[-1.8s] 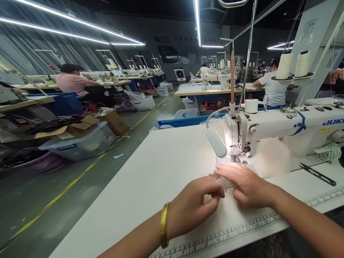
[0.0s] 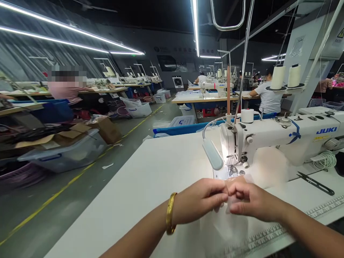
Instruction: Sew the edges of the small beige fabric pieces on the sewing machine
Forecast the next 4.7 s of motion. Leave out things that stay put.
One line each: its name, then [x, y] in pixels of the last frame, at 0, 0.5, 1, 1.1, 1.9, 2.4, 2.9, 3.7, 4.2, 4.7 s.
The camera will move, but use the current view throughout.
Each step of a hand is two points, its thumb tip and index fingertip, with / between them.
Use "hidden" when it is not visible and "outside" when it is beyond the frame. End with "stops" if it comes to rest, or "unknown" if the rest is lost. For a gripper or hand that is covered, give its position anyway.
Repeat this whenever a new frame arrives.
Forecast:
sheer beige fabric piece: [228, 219] [226, 209] [226, 208] [226, 208] [229, 204] [229, 204] [230, 206] [219, 228] [225, 195] [224, 190]
left hand: [230, 200]/[221, 211] [230, 188]/[223, 194] [228, 187]/[224, 195] [227, 187]/[223, 195] unknown
right hand: [229, 212]/[228, 206] [229, 193]/[233, 194] [229, 190]/[236, 196] [229, 191]/[234, 195] [231, 186]/[235, 188] [232, 183]/[236, 187] [233, 184]/[237, 188] [229, 211]/[235, 218] [240, 193]/[243, 199] [244, 193]/[234, 198]

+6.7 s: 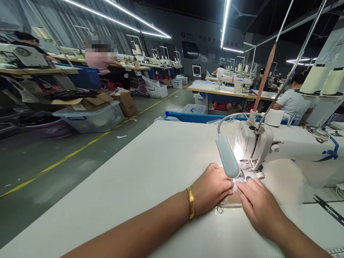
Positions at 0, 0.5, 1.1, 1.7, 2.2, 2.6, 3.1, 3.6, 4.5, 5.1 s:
sheer beige fabric piece: [235, 187] [235, 186] [236, 186] [236, 184] [236, 183] [236, 182] [237, 181] [238, 180] hidden hidden
sheer beige fabric piece: hidden hidden hidden hidden hidden hidden hidden hidden [257, 199] [246, 193]
left hand: [232, 188]/[232, 193] [232, 188]/[233, 196] [231, 185]/[229, 194] [232, 190]/[231, 200] [231, 185]/[231, 195] [232, 185]/[232, 193] [230, 182]/[227, 193] [232, 181]/[231, 188] [240, 189]/[245, 193] [238, 214]/[238, 210]
right hand: [246, 193]/[235, 188] [248, 196]/[236, 195] [248, 197]/[237, 197] [248, 198]/[236, 198] [246, 193]/[235, 190] [246, 190]/[237, 187] [247, 189]/[238, 187] [251, 186]/[244, 176] [270, 241]/[259, 229] [274, 252]/[259, 238]

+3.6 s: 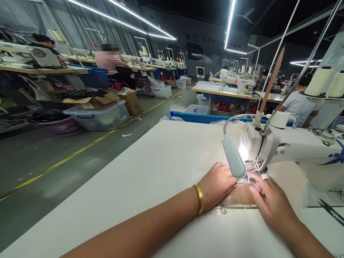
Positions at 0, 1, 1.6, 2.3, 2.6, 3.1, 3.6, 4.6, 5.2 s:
sheer beige fabric piece: hidden [261, 200] [250, 194] [259, 214] [249, 250] [243, 215] [244, 216] [243, 211] [241, 207]
left hand: [236, 181]/[235, 188] [244, 190]/[249, 194] [242, 215]/[242, 211] [247, 205]/[242, 217] [252, 216]/[238, 230] [246, 196]/[236, 199] [246, 197]/[237, 201] [246, 193]/[236, 200] [245, 190]/[234, 196]
right hand: [255, 187]/[249, 177] [275, 244]/[263, 231] [279, 255]/[264, 240] [269, 235]/[265, 207] [269, 245]/[248, 239] [244, 196]/[245, 209] [244, 196]/[246, 206] [245, 196]/[248, 204] [247, 194]/[250, 203]

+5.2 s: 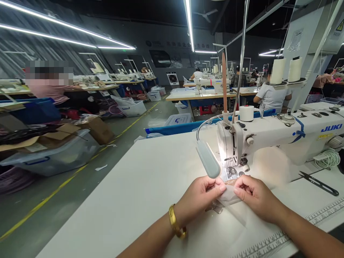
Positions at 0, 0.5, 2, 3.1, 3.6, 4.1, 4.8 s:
sheer beige fabric piece: [230, 203] [231, 202] [226, 193] [227, 189] [228, 188] [229, 185] [229, 182]
left hand: [229, 187]/[222, 195] [227, 187]/[219, 197] [223, 179]/[222, 186] [227, 186]/[225, 182] [225, 184]/[226, 187] unknown
right hand: [235, 189]/[239, 196] [236, 187]/[241, 197] [244, 195]/[234, 201] [238, 192]/[230, 195] [237, 192]/[233, 196] [238, 189]/[233, 193] [238, 187]/[229, 186]

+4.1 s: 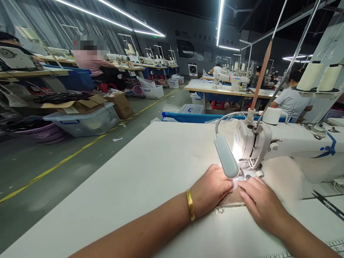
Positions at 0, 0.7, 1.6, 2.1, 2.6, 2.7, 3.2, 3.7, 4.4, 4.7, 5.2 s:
sheer beige fabric piece: [235, 186] [236, 183] [234, 179] [224, 151] hidden hidden hidden hidden hidden hidden hidden
sheer beige fabric piece: hidden hidden hidden hidden hidden hidden [284, 176] [283, 176] [294, 179] [251, 205] [234, 198]
right hand: [244, 192]/[238, 195] [244, 190]/[235, 187] [248, 188]/[242, 180] [245, 194]/[236, 189] [249, 213]/[252, 220] [263, 207]/[260, 212] [294, 195]/[292, 204] [287, 199]/[290, 208] [297, 201]/[294, 208] [245, 244]/[241, 247] [275, 208]/[268, 204]

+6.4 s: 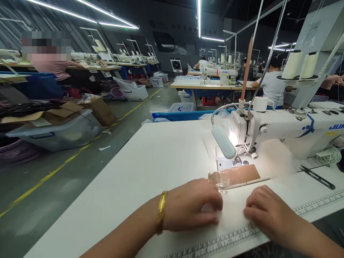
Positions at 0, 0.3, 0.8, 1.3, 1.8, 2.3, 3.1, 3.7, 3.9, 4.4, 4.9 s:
sheer beige fabric piece: [232, 214] [232, 214] [234, 209] [231, 199] [229, 196] [234, 193] stops
left hand: [223, 207]/[220, 214] [223, 207]/[217, 204] [224, 188]/[224, 196] [230, 189]/[230, 187] [230, 182]/[225, 190] [234, 181]/[226, 187] [235, 182]/[229, 187] [236, 182]/[230, 189] [236, 181]/[229, 191] [236, 181]/[232, 188] [233, 179]/[226, 192]
right hand: [255, 207]/[245, 215] [262, 226]/[242, 229] [260, 217]/[246, 220] [233, 185]/[238, 192] [232, 185]/[233, 186] [235, 179]/[238, 183] [237, 176]/[241, 180] stops

